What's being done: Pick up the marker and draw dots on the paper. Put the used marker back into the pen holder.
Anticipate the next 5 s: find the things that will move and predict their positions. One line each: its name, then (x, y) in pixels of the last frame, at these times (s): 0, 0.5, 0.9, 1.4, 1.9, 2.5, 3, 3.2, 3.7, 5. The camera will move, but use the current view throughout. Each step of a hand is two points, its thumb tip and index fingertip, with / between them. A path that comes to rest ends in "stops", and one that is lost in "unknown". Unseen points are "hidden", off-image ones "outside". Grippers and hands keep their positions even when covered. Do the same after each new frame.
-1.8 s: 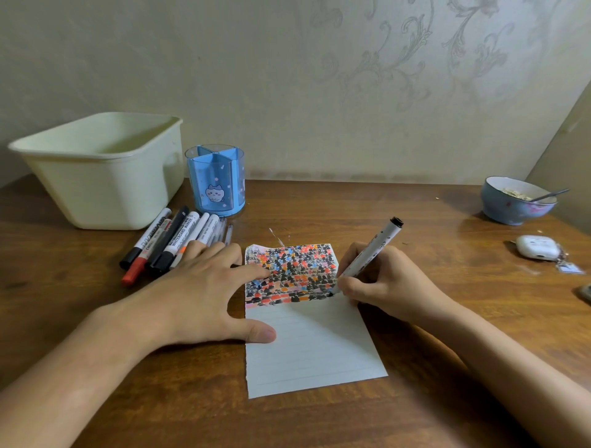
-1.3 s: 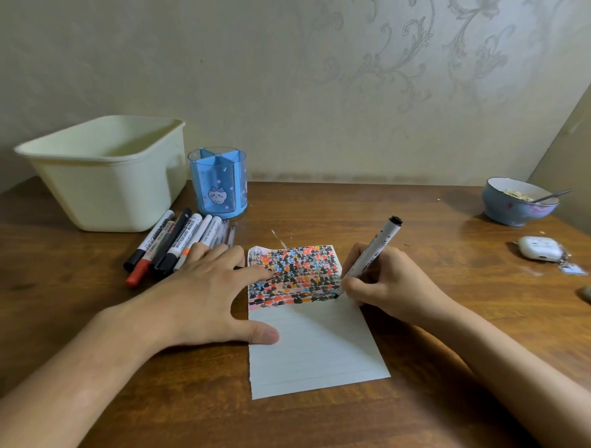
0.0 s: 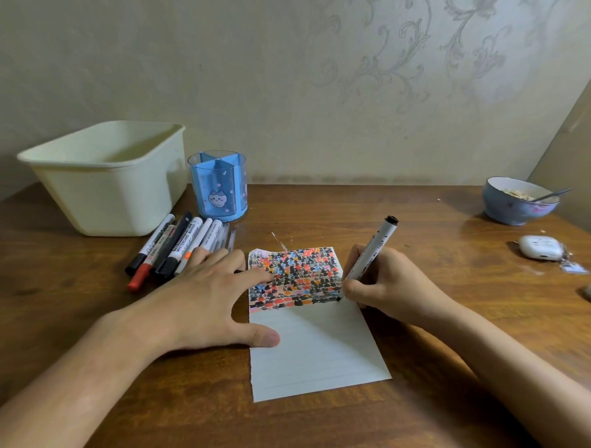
black whiteboard marker: (370, 252) (370, 249) (371, 245) (355, 247) (338, 255) (324, 251) (332, 182) (351, 191) (385, 180) (393, 160)
black marker cap: hidden hidden (261, 261) (273, 267) (276, 255) (271, 250) (284, 174) (308, 174) (339, 157) (428, 137)
blue pen holder: (220, 187) (220, 187) (220, 187) (220, 187) (220, 187) (220, 187) (220, 187) (227, 183) (228, 185) (310, 219)
left hand: (285, 337)/(279, 268) (289, 343)/(284, 269) (275, 267)/(291, 235) (286, 280)/(289, 263) (286, 266)/(287, 259) (279, 267)/(275, 265) (221, 182)/(214, 146) (216, 179)/(215, 154) (215, 192)/(211, 184) (300, 227)/(301, 173)
right hand: (338, 283)/(346, 282) (334, 270)/(334, 267) (343, 240)/(346, 252) (343, 238)/(337, 248) (337, 268)/(326, 255) (319, 262)/(309, 247) (316, 207)/(310, 208) (329, 217)/(320, 222) (345, 205)/(333, 214) (364, 178)/(414, 131)

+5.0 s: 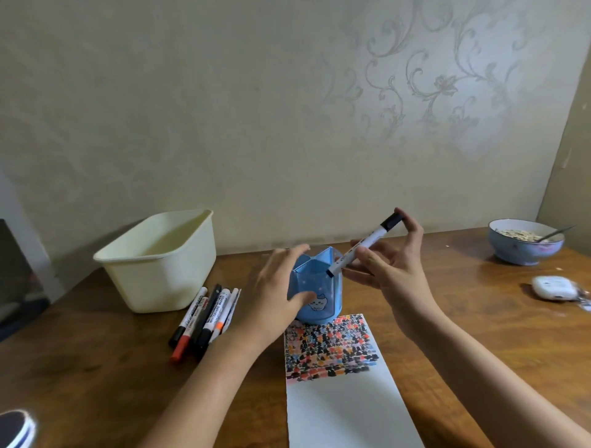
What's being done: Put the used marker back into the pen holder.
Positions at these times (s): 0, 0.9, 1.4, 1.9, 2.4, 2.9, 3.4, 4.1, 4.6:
black whiteboard marker: (364, 245) (321, 276) (319, 255) stops
black marker cap: (392, 222) (317, 252) (310, 240) stops
blue pen holder: (317, 286) (310, 286) (304, 283) (304, 283) (304, 283) (304, 283) (312, 285) stops
black gel pen: (252, 334) (252, 334) (252, 334) (251, 329) (291, 293) (329, 248) (338, 251) (334, 262) (331, 259)
left hand: (311, 292)/(306, 246) (287, 282)/(298, 252) (239, 295)/(252, 293) (246, 282)/(264, 257) (265, 279)/(285, 253) (258, 283)/(283, 249) (262, 283)/(289, 258) (267, 281)/(295, 265) (247, 277)/(271, 258)
right hand: (357, 248)/(392, 205) (327, 266)/(323, 234) (271, 328)/(264, 321) (261, 354)/(238, 355) (298, 281)/(297, 275) (358, 227)/(349, 223) (356, 229)/(356, 216) (338, 239)/(325, 222) (328, 259)/(324, 227)

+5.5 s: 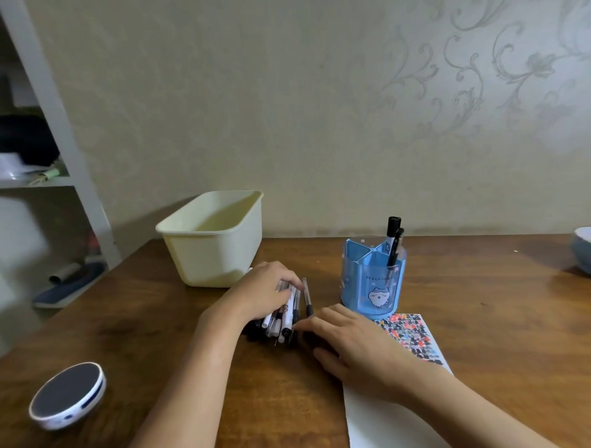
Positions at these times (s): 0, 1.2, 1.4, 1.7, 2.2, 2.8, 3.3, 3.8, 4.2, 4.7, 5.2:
black gel pen: (308, 306) (410, 235) (412, 233) (404, 248) (401, 253) (401, 256) (401, 256) (401, 256) hidden hidden hidden
black gel pen: (295, 319) (295, 319) (295, 319) (295, 319) (295, 319) (310, 309) (316, 312) (337, 318) (384, 264) (425, 235) (402, 256)
left hand: (287, 288)/(308, 287) (336, 270)/(344, 236) (337, 266)/(348, 242) (335, 265)/(349, 246) (304, 291)/(324, 267) (294, 313)/(312, 305) (302, 293)/(324, 259) (307, 279)/(331, 245) (318, 272)/(345, 246) (326, 285)/(352, 247) (321, 291)/(349, 248)
right hand: (312, 343)/(290, 320) (452, 211)/(458, 208) (459, 211)/(463, 207) (426, 228)/(435, 216) (407, 244)/(408, 219) (317, 336)/(297, 327) (320, 338)/(302, 338) (321, 347)/(306, 339) (389, 259)/(385, 249) (444, 218)/(452, 207) (411, 243)/(411, 229)

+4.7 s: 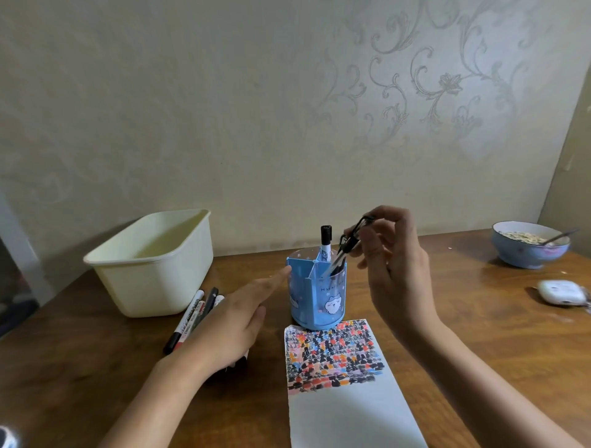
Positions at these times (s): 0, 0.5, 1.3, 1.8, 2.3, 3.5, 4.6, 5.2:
black gel pen: (347, 247) (334, 268) (330, 267) (330, 267) hidden hidden hidden hidden
white marker with black end: hidden hidden (249, 333) (265, 314) (302, 279) (322, 266) (310, 274) (310, 274)
thin white pen with pink band: hidden hidden hidden hidden hidden hidden (234, 337) (252, 332)
left hand: (270, 302)/(290, 261) (265, 309)/(288, 263) (246, 333)/(269, 334) (268, 316)/(286, 301) (275, 299)/(290, 260) (270, 300)/(294, 266) (240, 328)/(255, 329) (256, 327)/(264, 328)
right hand: (367, 228)/(372, 218) (343, 254)/(342, 240) (294, 313)/(283, 306) (275, 337)/(276, 310) (335, 252)/(336, 250) (343, 242)/(344, 225) (316, 287)/(303, 272) (308, 299)/(293, 291)

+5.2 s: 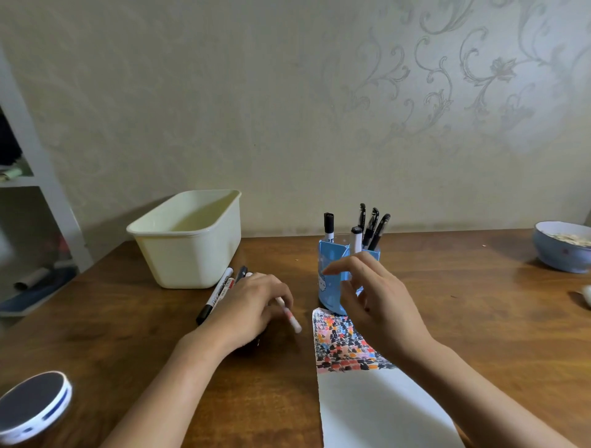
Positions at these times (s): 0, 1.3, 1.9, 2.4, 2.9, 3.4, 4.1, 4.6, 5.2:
thin white pen with pink band: (284, 309) (386, 229) (383, 236) (371, 249) (364, 262) stops
thin pen refill: hidden hidden hidden hidden (261, 326) (263, 324) (287, 323) (295, 320) (314, 287)
left hand: (286, 306)/(294, 308) (304, 285)/(326, 251) (305, 291)/(322, 250) (300, 287)/(321, 250) (267, 285)/(299, 257) (265, 312)/(284, 308) (285, 316)/(300, 308) (287, 310)/(303, 314) (306, 289)/(323, 283)
right hand: (342, 283)/(327, 273) (403, 222)/(402, 223) (398, 225)/(396, 227) (381, 234)/(395, 219) (365, 256)/(356, 239) (362, 260)/(357, 236) (363, 259)/(358, 237) (364, 259)/(358, 237) (326, 292)/(322, 285)

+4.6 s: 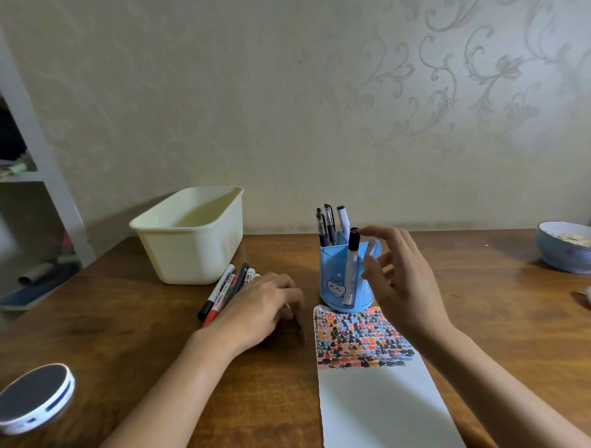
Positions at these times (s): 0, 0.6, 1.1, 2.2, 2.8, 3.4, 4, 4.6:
thin pen refill: (295, 317) (315, 284) (357, 249) (367, 227) hidden hidden hidden hidden
thin white pen with dark blue band: hidden hidden hidden hidden (273, 305) (273, 306) (288, 307) (304, 280)
left hand: (288, 306)/(304, 311) (307, 285)/(324, 280) (318, 284)/(333, 248) (314, 284)/(324, 243) (267, 272)/(286, 261) (273, 300)/(290, 293) (285, 303)/(304, 298) (306, 284)/(317, 272)
right hand: (366, 256)/(360, 234) (327, 289)/(323, 282) (390, 228)/(385, 234) (392, 209)/(388, 209) (369, 223)/(369, 222) (345, 273)/(342, 269) (343, 274)/(340, 270) (325, 286)/(316, 276)

